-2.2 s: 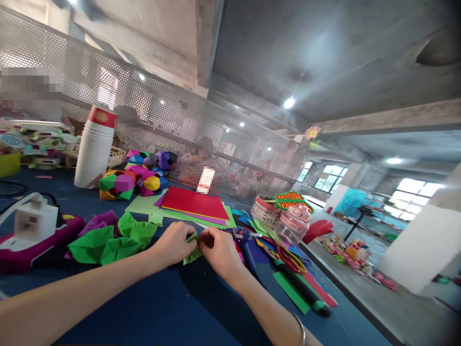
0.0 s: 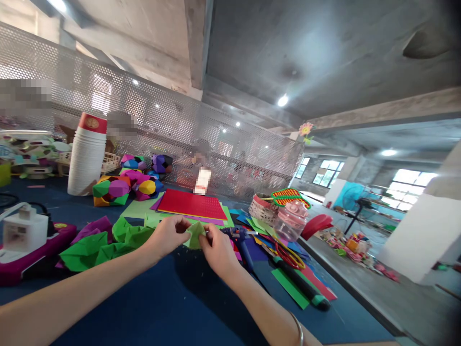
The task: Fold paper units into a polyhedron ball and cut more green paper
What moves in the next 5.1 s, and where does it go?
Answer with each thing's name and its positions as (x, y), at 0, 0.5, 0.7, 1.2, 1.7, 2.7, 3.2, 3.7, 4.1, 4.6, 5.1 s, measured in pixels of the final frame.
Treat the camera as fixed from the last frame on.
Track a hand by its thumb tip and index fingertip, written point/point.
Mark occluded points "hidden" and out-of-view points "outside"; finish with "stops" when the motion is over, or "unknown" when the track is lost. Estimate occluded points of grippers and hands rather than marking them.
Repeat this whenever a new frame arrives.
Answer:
light green folded paper unit: (194, 235) (193, 241) (193, 245) (192, 248) (194, 247) (188, 236) (184, 231) (185, 238) (185, 239) (184, 235) (184, 234)
blue hot glue gun: (241, 239) (241, 239) (241, 239) (241, 239) (241, 239) (239, 228) (217, 240) (216, 245) (215, 246) (217, 245) (234, 237)
left hand: (190, 234)/(193, 230) (190, 234)/(193, 236) (189, 239)/(196, 238) (190, 241)/(192, 242) (193, 242)/(197, 240) (187, 231)/(190, 230) (182, 229)/(178, 232) (182, 233)/(180, 236) (182, 235)/(182, 237) (182, 232)/(179, 234) (184, 228)/(184, 231)
right hand: (201, 236)/(198, 233) (202, 237)/(199, 236) (200, 238)/(198, 237) (198, 236)/(196, 238) (205, 228)/(201, 235) (229, 230)/(233, 237) (213, 243)/(216, 245) (210, 246)/(214, 248) (209, 247)/(216, 252) (210, 246)/(216, 249) (226, 239)/(229, 241)

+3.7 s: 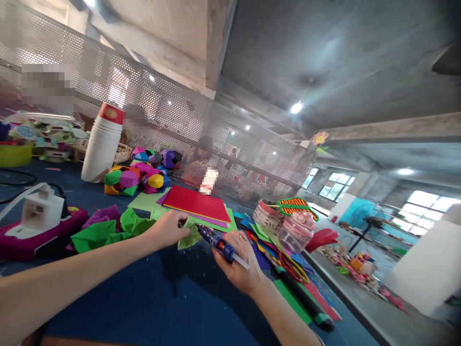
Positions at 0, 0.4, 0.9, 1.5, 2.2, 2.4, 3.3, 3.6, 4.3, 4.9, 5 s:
light green folded paper unit: (189, 235) (189, 236) (189, 232) (189, 231) (190, 235) (192, 236) (196, 248) (195, 248) (191, 254) (195, 245) (196, 244)
blue hot glue gun: (221, 247) (220, 247) (222, 247) (238, 241) (249, 243) (253, 247) stops
left hand: (186, 231)/(184, 233) (186, 232)/(186, 234) (187, 229)/(183, 231) (189, 226)/(189, 228) (192, 231)/(194, 232) (192, 233)/(195, 233) (197, 244)/(199, 245) (196, 245)/(198, 247) (194, 247)/(198, 247) (193, 242)/(197, 243) (194, 242)/(197, 244)
right hand: (215, 247)/(219, 250) (214, 248)/(219, 254) (214, 247)/(220, 251) (231, 242)/(233, 244) (244, 247)/(247, 252) (257, 253)/(268, 269) (205, 235)/(203, 241) (202, 240)/(201, 241) (205, 244)/(203, 250) stops

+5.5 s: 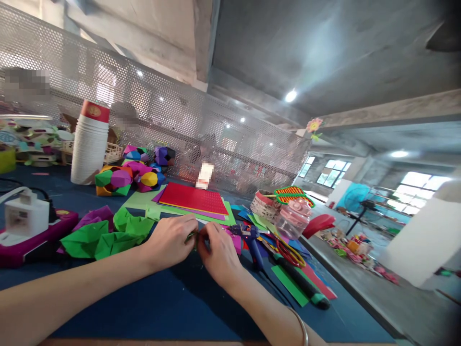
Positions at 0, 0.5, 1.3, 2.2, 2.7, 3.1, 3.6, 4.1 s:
light green folded paper unit: (192, 236) (192, 229) (196, 241) (194, 236) (190, 227) (190, 228) stops
blue hot glue gun: (249, 237) (249, 237) (249, 237) (253, 239) (230, 212) (224, 234) (222, 235) (221, 236)
left hand: (191, 233)/(192, 239) (187, 221)/(189, 220) (192, 234)/(196, 234) (195, 232)/(195, 233) (193, 226)/(192, 226) (190, 227)/(191, 228) (188, 228)/(191, 229) (186, 227)/(187, 229)
right hand: (204, 236)/(200, 241) (197, 230)/(197, 231) (206, 229)/(202, 233) (250, 245)/(253, 243) (222, 218)/(222, 225) (216, 237)/(220, 242) (213, 241)/(219, 246) (213, 241)/(222, 249)

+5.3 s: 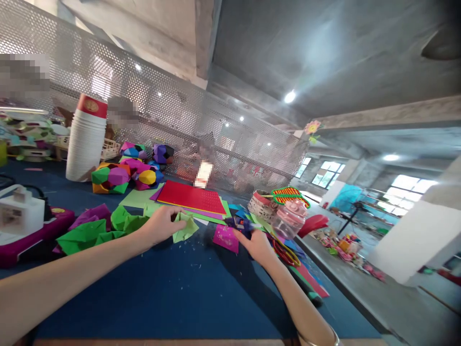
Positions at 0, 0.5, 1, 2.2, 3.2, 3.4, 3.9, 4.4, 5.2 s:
light green folded paper unit: (185, 228) (187, 231) (188, 233) (187, 240) (194, 229) (192, 233) (190, 229) (186, 244) (188, 245)
left hand: (188, 223)/(187, 225) (189, 226)/(189, 226) (192, 229)/(192, 231) (187, 235)/(187, 239) (195, 226)/(200, 219) (192, 221)/(195, 223) (187, 219)/(187, 222) (192, 232)/(196, 236) (188, 232)/(193, 235)
right hand: (234, 231)/(236, 234) (248, 247)/(259, 265) (197, 215)/(197, 225) (199, 229)/(193, 232) (203, 229)/(204, 235) (201, 229)/(202, 237) (197, 229)/(203, 243) (196, 235)/(195, 242) (199, 233)/(197, 239)

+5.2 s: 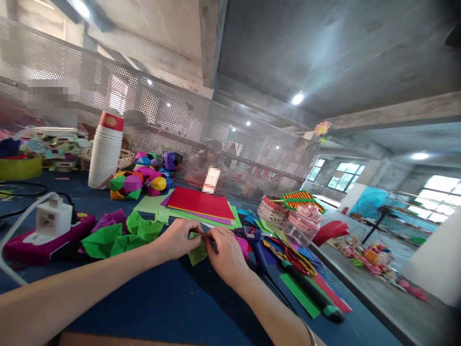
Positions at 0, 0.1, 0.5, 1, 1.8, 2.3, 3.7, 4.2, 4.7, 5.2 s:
light green folded paper unit: (197, 250) (198, 250) (198, 252) (198, 252) (205, 235) stops
left hand: (197, 236)/(202, 239) (196, 237)/(201, 240) (198, 239)/(199, 243) (197, 235)/(199, 240) (203, 226)/(206, 228) (204, 223)/(196, 231) (207, 227)/(193, 245) (208, 227)/(203, 243) (209, 240)/(191, 251) (212, 246)/(200, 260)
right hand: (208, 237)/(206, 243) (208, 237)/(206, 243) (209, 239)/(207, 246) (207, 236)/(208, 245) (207, 233)/(207, 231) (215, 228)/(209, 230) (214, 225)/(207, 229) (217, 228)/(212, 224) (217, 226)/(210, 227) (213, 228)/(204, 230)

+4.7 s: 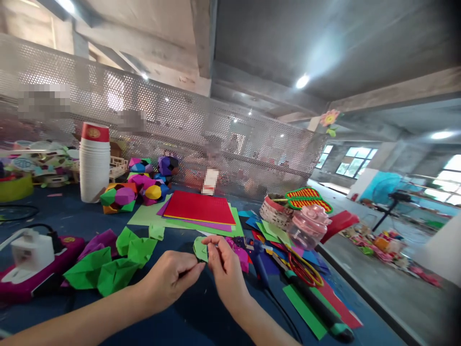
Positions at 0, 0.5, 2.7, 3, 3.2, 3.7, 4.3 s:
blue hot glue gun: (256, 254) (256, 254) (371, 293) (378, 298) (375, 296) stops
small glue-spotted magenta paper square: (241, 257) (241, 257) (241, 257) (241, 257) (241, 257) (236, 254) (258, 254)
left hand: (201, 262)/(181, 277) (204, 270)/(191, 287) unknown
right hand: (209, 246)/(202, 245) (205, 249)/(196, 250) (366, 302)/(378, 317) (372, 304)/(381, 305) (396, 301)/(408, 292) (239, 244)/(247, 245) (266, 238)/(263, 237)

